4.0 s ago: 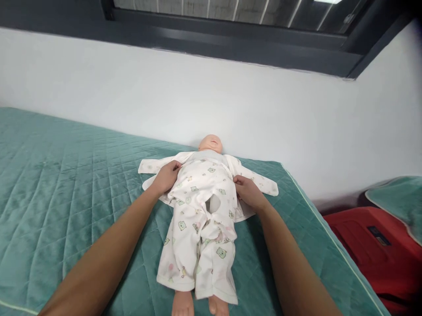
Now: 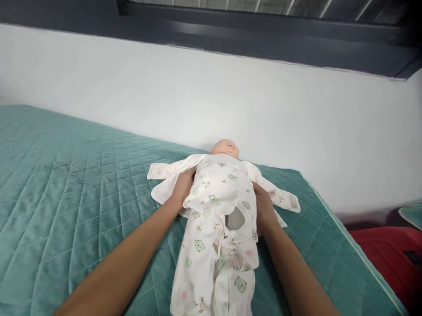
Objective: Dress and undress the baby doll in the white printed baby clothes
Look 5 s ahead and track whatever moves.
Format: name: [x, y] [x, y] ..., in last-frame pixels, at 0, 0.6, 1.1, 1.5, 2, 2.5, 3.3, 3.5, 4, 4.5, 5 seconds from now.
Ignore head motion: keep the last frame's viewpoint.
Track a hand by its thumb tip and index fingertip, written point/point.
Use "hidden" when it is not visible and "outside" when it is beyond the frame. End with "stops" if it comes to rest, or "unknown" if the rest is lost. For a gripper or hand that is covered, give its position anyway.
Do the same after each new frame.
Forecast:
white printed baby pants: [219, 230] [218, 230] [217, 232] [218, 229] [216, 227] [217, 228] [217, 232] [215, 227] [215, 226] [217, 217] [215, 224]
left hand: [198, 177]/[204, 175] [198, 166]/[199, 166] [226, 167]/[224, 166] [223, 166]/[216, 169] [212, 158]/[205, 163] [212, 159]/[210, 160] unknown
right hand: [241, 189]/[238, 180] [250, 183]/[250, 181] [231, 169]/[235, 171] [239, 169]/[241, 179] [234, 168]/[240, 177] [235, 163]/[238, 169] [242, 176]/[236, 166] [250, 188]/[245, 177] outside outside outside

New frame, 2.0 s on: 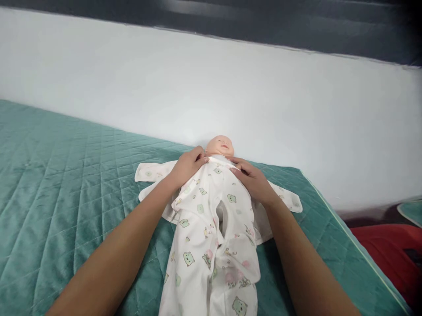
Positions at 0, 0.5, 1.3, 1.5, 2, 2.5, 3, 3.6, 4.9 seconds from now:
white printed baby pants: [212, 235] [213, 234] [214, 240] [212, 234] [211, 236] [213, 229] [211, 241] [213, 253] [228, 283]
right hand: [232, 168]/[238, 178] [232, 162]/[236, 169] [241, 176]/[234, 165] [249, 190]/[244, 177] outside outside outside outside unknown

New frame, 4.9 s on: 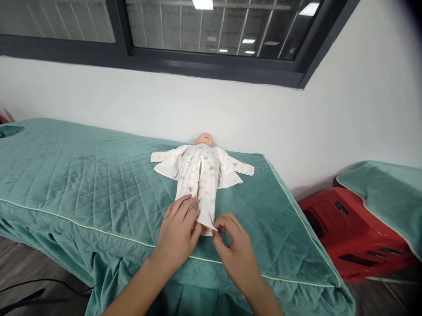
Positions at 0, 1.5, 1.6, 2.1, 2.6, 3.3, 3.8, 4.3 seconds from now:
left hand: [196, 219]/[202, 216] [171, 228]/[178, 225] [170, 230]/[177, 225] [173, 191]/[180, 182] [186, 185]/[192, 180] [187, 181]/[191, 178] [179, 182]/[186, 182] [168, 172]/[169, 168]
right hand: [218, 230]/[215, 232] [194, 229]/[186, 227] [195, 231]/[187, 227] [222, 194]/[219, 191] [213, 190]/[207, 183] [216, 189]/[213, 187] [219, 189]/[216, 190] [224, 187]/[221, 188]

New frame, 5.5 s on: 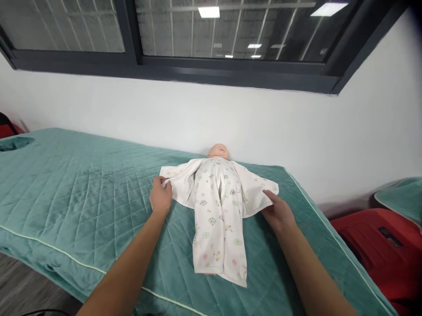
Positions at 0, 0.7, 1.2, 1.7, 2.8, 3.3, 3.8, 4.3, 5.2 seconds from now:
white printed baby shirt: [245, 184] [230, 178] [224, 183] [225, 185] [220, 196] stops
left hand: [168, 181]/[164, 179] [169, 180]/[167, 177] [174, 180]/[173, 178] [188, 168]/[189, 169] [221, 153]/[223, 157] [220, 157]/[222, 158] [221, 155]/[222, 157] [220, 162]/[223, 156] [220, 162]/[224, 156]
right hand: [263, 188]/[265, 186] [227, 194]/[223, 194] [223, 161]/[224, 156] [221, 167]/[223, 158] [226, 163]/[223, 159] [227, 162]/[226, 156] [224, 164]/[222, 157] stops

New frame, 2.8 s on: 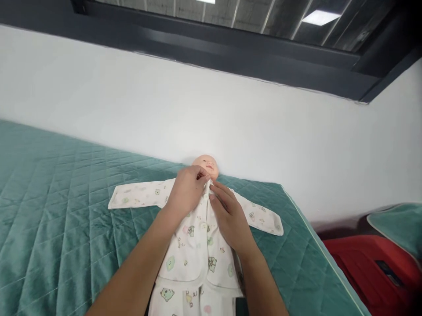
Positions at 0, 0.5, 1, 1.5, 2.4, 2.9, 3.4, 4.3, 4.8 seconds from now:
left hand: [205, 177]/[208, 182] [203, 181]/[207, 182] [205, 180]/[206, 181] [203, 190]/[208, 178] [203, 189]/[210, 179] [202, 187]/[209, 182] [205, 180]/[209, 185] [203, 187]/[205, 185] [205, 181]/[205, 188]

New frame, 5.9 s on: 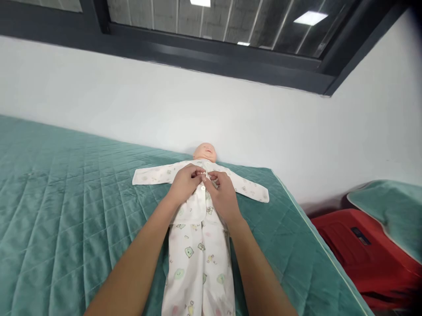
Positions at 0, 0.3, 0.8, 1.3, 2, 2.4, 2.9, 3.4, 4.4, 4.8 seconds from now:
left hand: [202, 176]/[206, 174] [203, 174]/[204, 174] [207, 171]/[206, 174] [205, 174]/[206, 175] [205, 173]/[208, 170] [204, 179]/[203, 183] [206, 194]/[203, 194] [205, 193]/[203, 193] [211, 188]/[207, 191] [206, 186]/[203, 188]
right hand: [206, 179]/[207, 175] [205, 180]/[206, 176] [210, 176]/[209, 172] [205, 182]/[209, 174] [207, 185]/[207, 177] [207, 194]/[210, 195] [208, 191]/[214, 198] [212, 186]/[213, 192] [213, 189]/[211, 187] [209, 190]/[208, 187]

